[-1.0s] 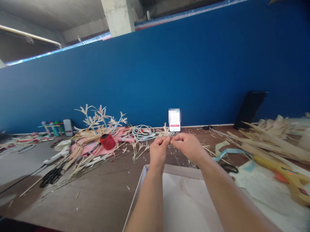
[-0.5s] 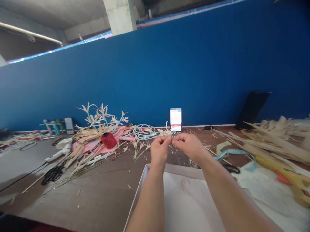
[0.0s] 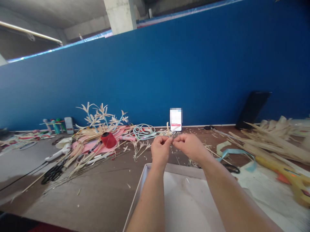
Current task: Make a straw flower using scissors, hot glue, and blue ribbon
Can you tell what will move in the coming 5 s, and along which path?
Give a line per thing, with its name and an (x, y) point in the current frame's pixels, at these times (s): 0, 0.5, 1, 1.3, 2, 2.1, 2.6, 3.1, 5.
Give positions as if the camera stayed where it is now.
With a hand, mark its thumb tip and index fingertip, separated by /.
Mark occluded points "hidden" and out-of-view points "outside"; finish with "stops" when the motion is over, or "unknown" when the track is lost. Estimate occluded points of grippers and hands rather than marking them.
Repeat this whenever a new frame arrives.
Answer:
left hand: (171, 138)/(170, 140) (173, 136)/(176, 134) (175, 138)/(176, 136) (175, 138)/(176, 136) (173, 137)/(172, 139) stops

